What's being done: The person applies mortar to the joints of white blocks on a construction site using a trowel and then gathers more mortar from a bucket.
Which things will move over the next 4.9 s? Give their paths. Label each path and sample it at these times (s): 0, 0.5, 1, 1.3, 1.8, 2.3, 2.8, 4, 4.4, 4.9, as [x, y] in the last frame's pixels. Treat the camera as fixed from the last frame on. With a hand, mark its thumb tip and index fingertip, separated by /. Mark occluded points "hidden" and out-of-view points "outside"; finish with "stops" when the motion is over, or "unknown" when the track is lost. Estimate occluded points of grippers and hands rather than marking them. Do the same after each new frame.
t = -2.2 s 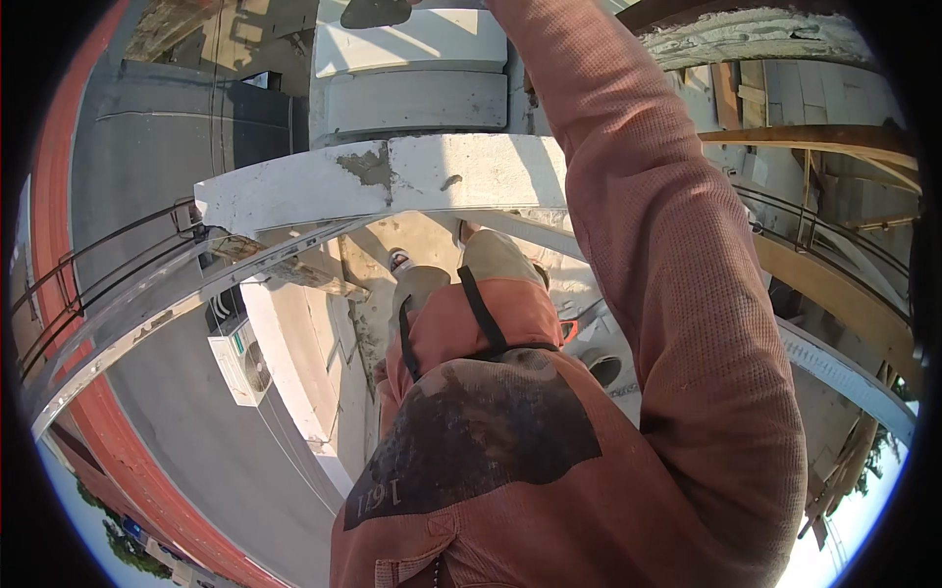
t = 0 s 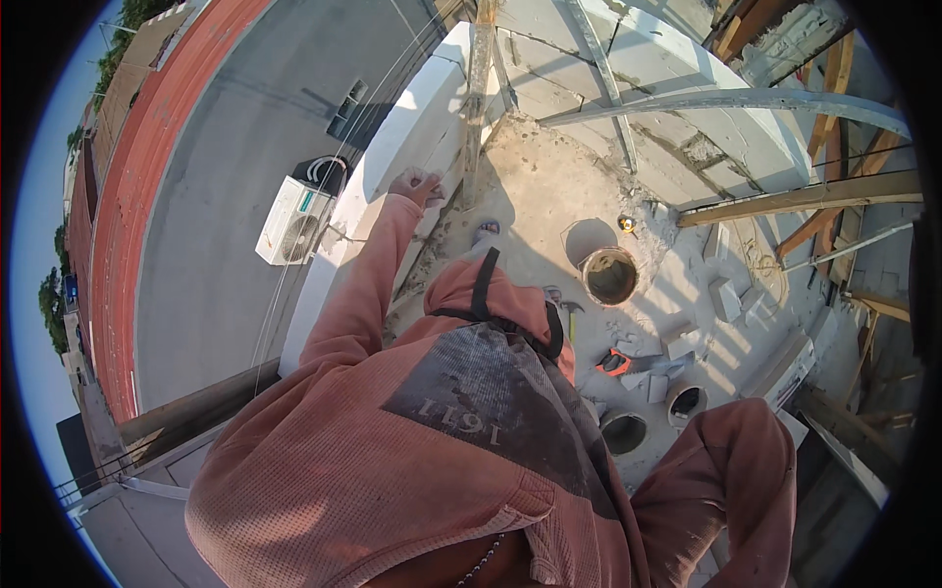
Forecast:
pointed steel trowel with wooden handle: hidden [696, 354] [600, 330] [621, 297] [596, 299] [610, 279] [609, 260] [611, 245] [641, 231] [642, 237]
left hand: [439, 167]/[428, 173] outside outside outside outside outside [481, 5]/[479, 2] outside [496, 114]/[489, 115] [414, 328]/[416, 324]

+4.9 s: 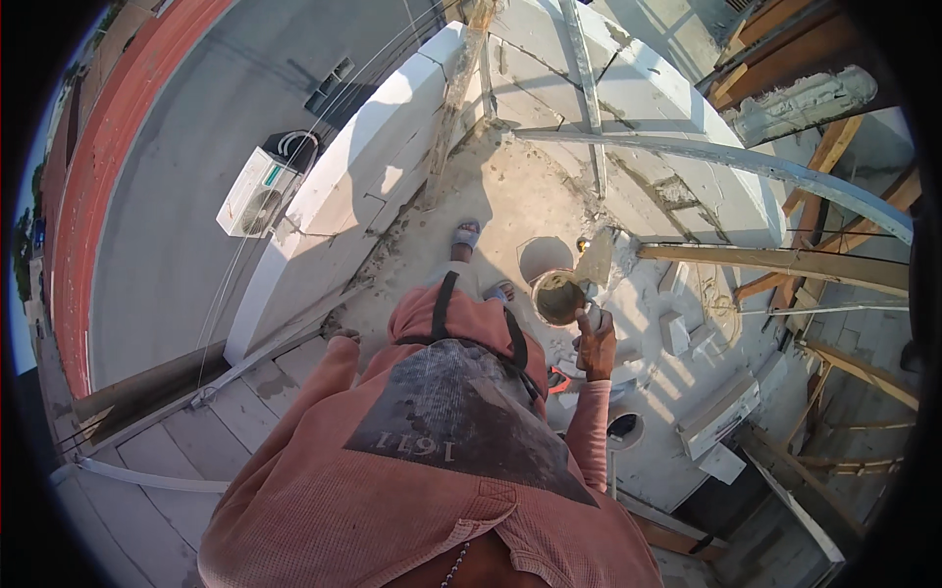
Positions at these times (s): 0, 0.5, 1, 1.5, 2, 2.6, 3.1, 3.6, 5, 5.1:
pointed steel trowel with wooden handle: [593, 270] [542, 254] [576, 264] [571, 271] [562, 268] [499, 228] [482, 215] [484, 232] [552, 376] [557, 366]
left hand: [358, 324]/[361, 319] [407, 299]/[400, 292] [407, 334]/[401, 327] [402, 292]/[400, 289] [405, 320]/[401, 313] [378, 305]/[367, 293] [379, 302]/[383, 299] [368, 296]/[375, 293] unknown
right hand: [581, 306]/[586, 315] [548, 297]/[560, 295] [570, 301]/[581, 304] [563, 307]/[575, 307] [557, 306]/[569, 306] [497, 265]/[517, 266] [472, 248]/[499, 249] [473, 267]/[501, 267] [534, 388]/[540, 395] [536, 379]/[544, 383]

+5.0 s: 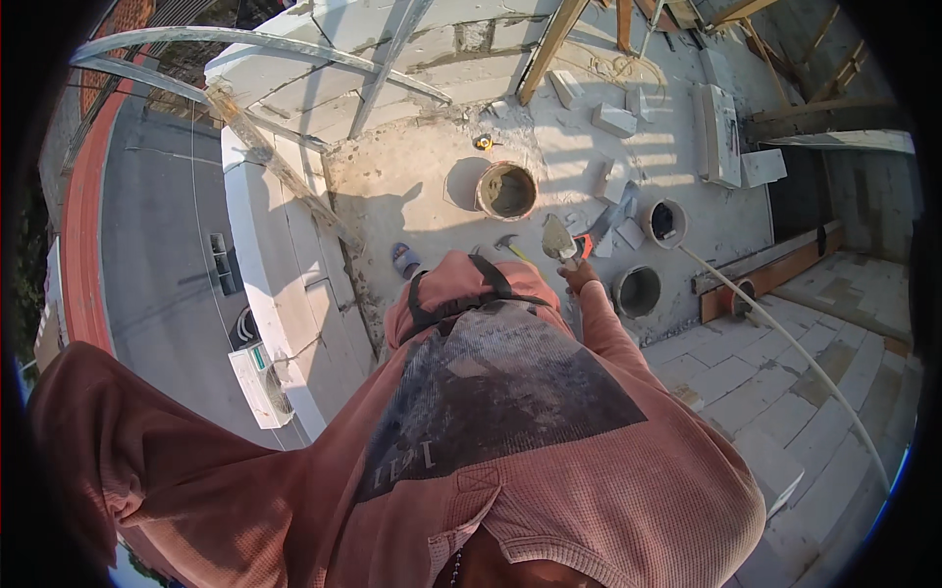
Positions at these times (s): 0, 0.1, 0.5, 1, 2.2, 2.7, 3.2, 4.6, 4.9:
pointed steel trowel with wooden handle: [559, 243] [553, 232] [561, 263] [556, 258] [509, 214] [492, 195] [474, 175] [532, 265] [527, 267]
right hand: [557, 265]/[569, 265] [551, 258]/[562, 254] [558, 284]/[574, 279] [550, 279]/[566, 277] [524, 239]/[530, 234] [569, 234]/[570, 226] [489, 195]/[494, 190] [526, 288]/[540, 292] [520, 282]/[523, 293]

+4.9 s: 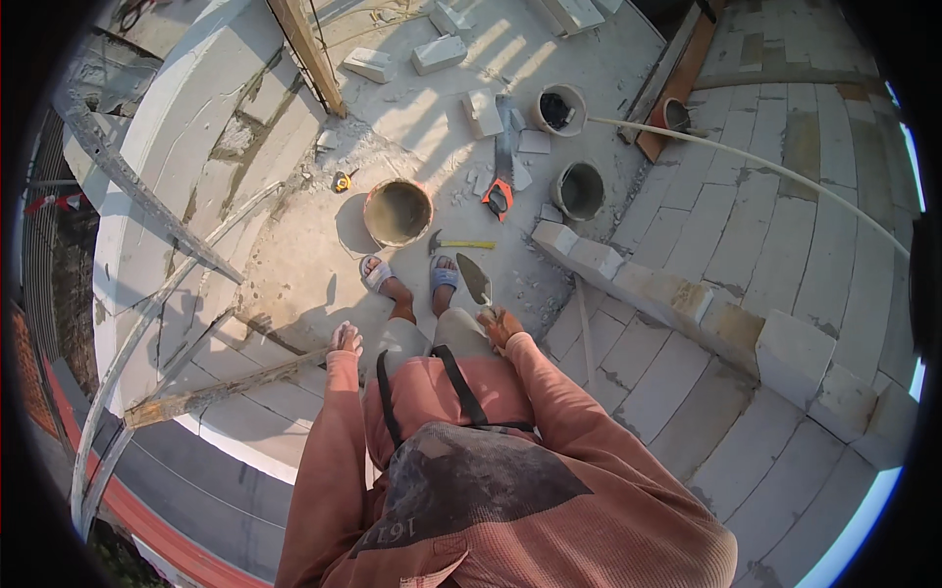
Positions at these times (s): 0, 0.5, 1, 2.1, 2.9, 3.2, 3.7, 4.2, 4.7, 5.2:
pointed steel trowel with wooden handle: [477, 287] [471, 280] [460, 270] [406, 183] [412, 207] [420, 209] [436, 223] [499, 225] [490, 143] [591, 140]
orange bucket with a little mortar: [397, 213] [397, 213] [397, 213] [408, 199] [415, 199] [424, 196] [428, 196] [452, 161] [486, 94] [479, 7]
left hand: [353, 316]/[348, 312] [382, 279]/[370, 281] [392, 234]/[388, 249] [385, 204]/[373, 193] [392, 195]/[381, 182] [406, 195]/[394, 180] [409, 214]/[401, 216] [407, 175]/[407, 181] [447, 109]/[441, 116] [440, 18]/[437, 28]
right hand: [483, 309]/[492, 309] [472, 288]/[466, 301] [467, 268]/[462, 277] [434, 198]/[430, 193] [435, 214]/[432, 208] [424, 221]/[428, 224] [473, 240]/[469, 224] [558, 239]/[550, 218] [540, 128]/[529, 144] [610, 108]/[609, 125]

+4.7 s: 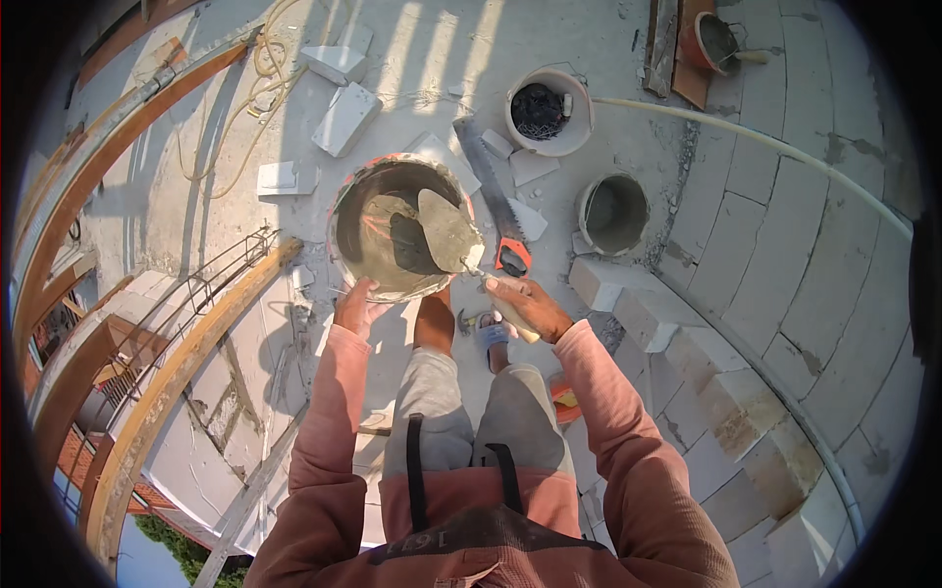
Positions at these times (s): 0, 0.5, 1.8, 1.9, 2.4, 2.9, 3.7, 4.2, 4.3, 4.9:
pointed steel trowel with wooden handle: [456, 243] [595, 177] [696, 71] [689, 61] [640, 32] [570, 170] [607, 194] stops
orange bucket with a little mortar: [400, 228] [301, 120] outside outside outside outside outside outside outside outside
orange bucket full of mortar: [712, 43] [712, 43] [712, 43] [712, 43] [712, 43] [712, 43] [710, 40] [705, 15] [691, 6] [422, 186]
mortar-coated trowel with pale handle: [748, 56] [748, 56] [748, 56] [748, 56] [748, 56] [748, 56] [748, 56] [758, 58] [748, 56] [384, 295]
left hand: [368, 276]/[372, 274] [268, 172]/[281, 174] outside outside outside outside unknown
right hand: [491, 281]/[488, 298] [600, 203]/[605, 229] [721, 25]/[717, 38] [717, 21]/[711, 36] [687, 14]/[668, 11] [607, 149]/[587, 148] [717, 22]/[716, 30] outside outside [432, 185]/[432, 127]

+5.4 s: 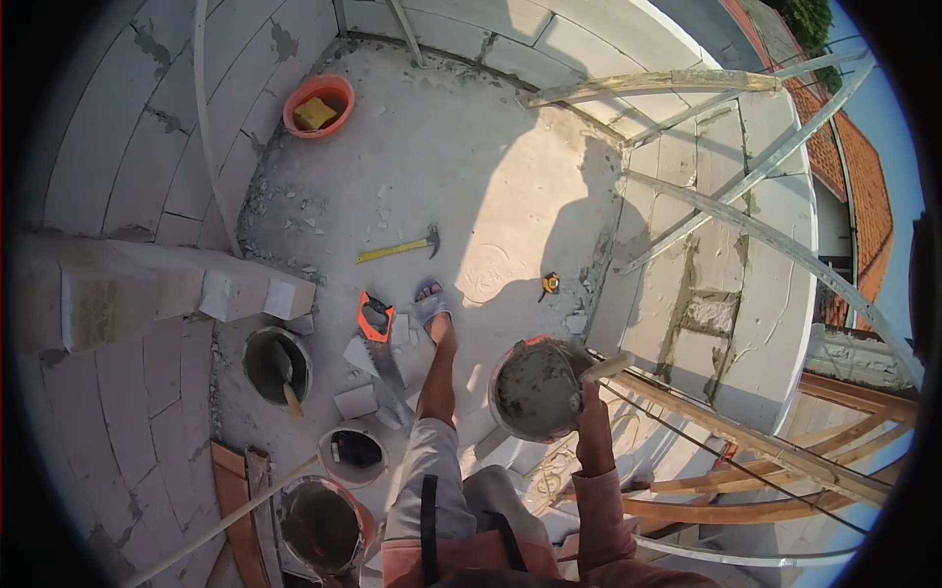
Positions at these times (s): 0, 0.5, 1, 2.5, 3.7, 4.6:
orange bucket with a little mortar: [324, 526] [292, 372] [332, 159] [375, 122] stops
orange bucket full of mortar: [542, 388] [478, 181] [452, 126] [451, 135] stops
mortar-coated trowel with pale handle: [602, 369] [530, 151] [488, 108] [474, 150] [478, 128] [492, 147]
left hand: [313, 549]/[317, 540] [255, 411]/[269, 415] [293, 165]/[290, 185] [351, 90]/[348, 93] [349, 87]/[345, 91] [344, 86]/[339, 90]
right hand: [588, 362]/[562, 366] [501, 167]/[486, 178] [450, 98]/[437, 123] [496, 186]/[512, 182] [490, 168]/[487, 178] [500, 188]/[515, 182]

